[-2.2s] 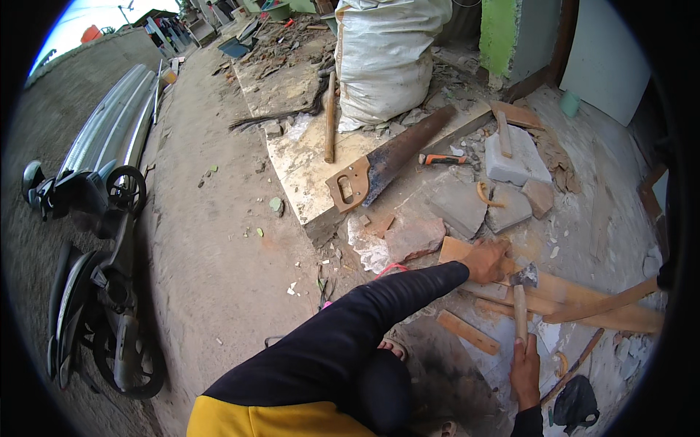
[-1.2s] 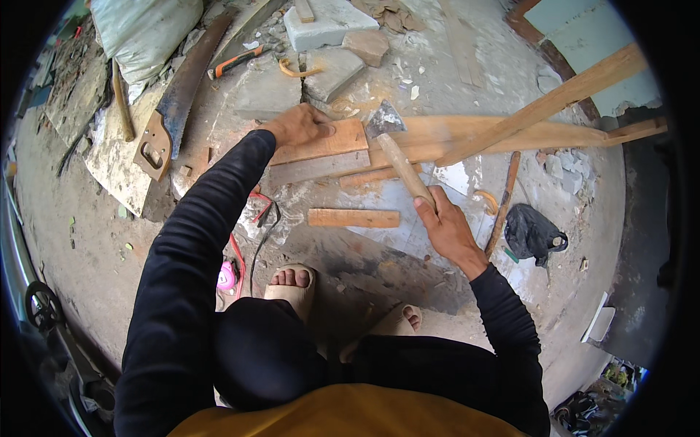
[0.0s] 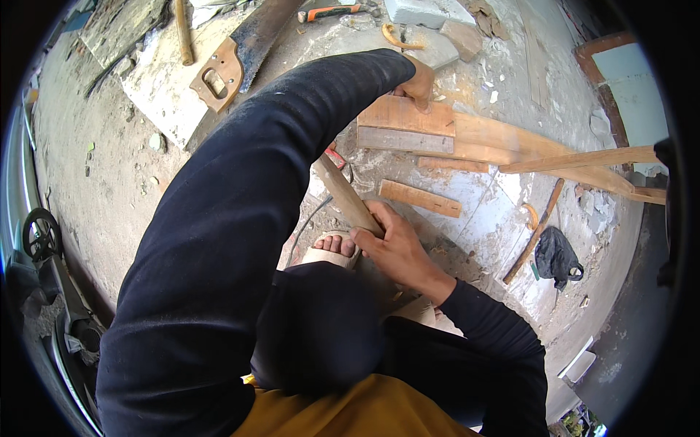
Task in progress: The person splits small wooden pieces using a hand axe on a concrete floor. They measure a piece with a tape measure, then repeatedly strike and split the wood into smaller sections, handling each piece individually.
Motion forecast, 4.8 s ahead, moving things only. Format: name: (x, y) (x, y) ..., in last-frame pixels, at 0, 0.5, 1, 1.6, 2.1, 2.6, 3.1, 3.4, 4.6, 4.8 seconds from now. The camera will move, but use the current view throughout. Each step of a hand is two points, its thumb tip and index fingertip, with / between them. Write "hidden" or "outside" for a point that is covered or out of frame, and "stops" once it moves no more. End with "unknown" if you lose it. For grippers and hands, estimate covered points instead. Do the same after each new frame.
hand axe with wooden handle: (341, 191) (335, 166) (341, 166) (474, 185) (477, 164) (478, 163) (490, 160) (520, 164) (466, 207) (466, 233)
left hand: (424, 113)/(419, 106) (427, 114)/(419, 107) (427, 114)/(421, 107) (421, 112)/(416, 105) (419, 112)/(413, 106) (419, 111)/(413, 106) (419, 111)/(414, 105) (418, 111)/(412, 105) (408, 104)/(402, 101) (400, 99)/(393, 96)
right hand: (359, 231)/(366, 205) (318, 206)/(341, 189) (319, 202)/(343, 191) (460, 231)/(462, 218) (479, 199)/(488, 190) (482, 196)/(493, 185) (487, 190)/(500, 182) (497, 187)/(509, 179) (465, 237)/(469, 243) (463, 255)/(461, 265)

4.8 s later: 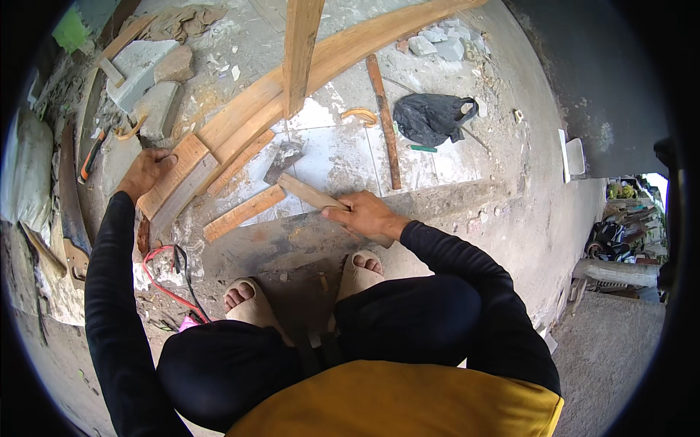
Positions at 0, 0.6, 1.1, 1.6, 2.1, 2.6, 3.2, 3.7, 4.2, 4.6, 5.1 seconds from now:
hand axe with wooden handle: (311, 194) (321, 204) stops
left hand: (173, 160)/(173, 161) (160, 164)/(161, 158) (170, 164)/(166, 160) (178, 160)/(175, 159) (163, 170)/(148, 164) (160, 223)/(156, 231) (160, 224)/(153, 233) (159, 227)/(153, 234) (149, 230)/(145, 232) (149, 231)/(147, 234) (147, 242)/(150, 246)
right hand: (325, 213)/(343, 217) (458, 111)/(455, 108) (438, 116)/(433, 116) (441, 120)/(442, 115) (446, 129)/(443, 127) (446, 134)/(445, 128) (443, 129)/(445, 119) (450, 126)/(450, 117) (454, 118)/(451, 115) (462, 119)/(457, 117) (435, 124)/(438, 123)

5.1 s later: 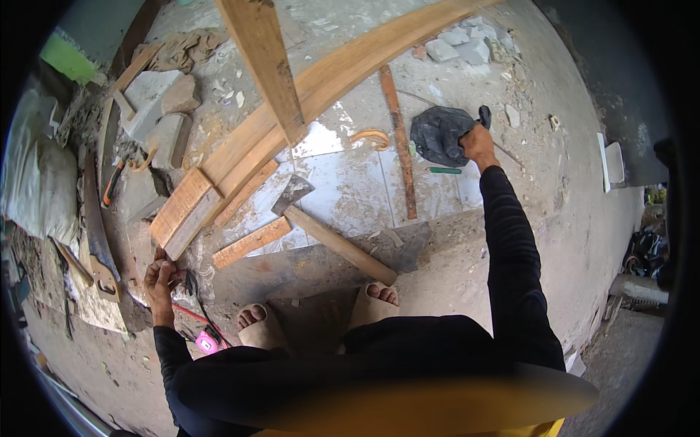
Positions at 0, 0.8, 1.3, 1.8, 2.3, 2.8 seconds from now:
small metal nails: hidden hidden (511, 114) (349, 192) (253, 238) (247, 245)
left hand: (165, 263)/(168, 266) (154, 272)/(159, 276) (154, 273)/(159, 276) (155, 274)/(160, 276) (261, 253)/(257, 226) (245, 256)/(242, 228)
right hand: (463, 138)/(466, 137) (495, 125)/(493, 128) (519, 108)/(514, 106) (358, 186)/(360, 184) (254, 240)/(254, 226) (242, 239)/(245, 222)

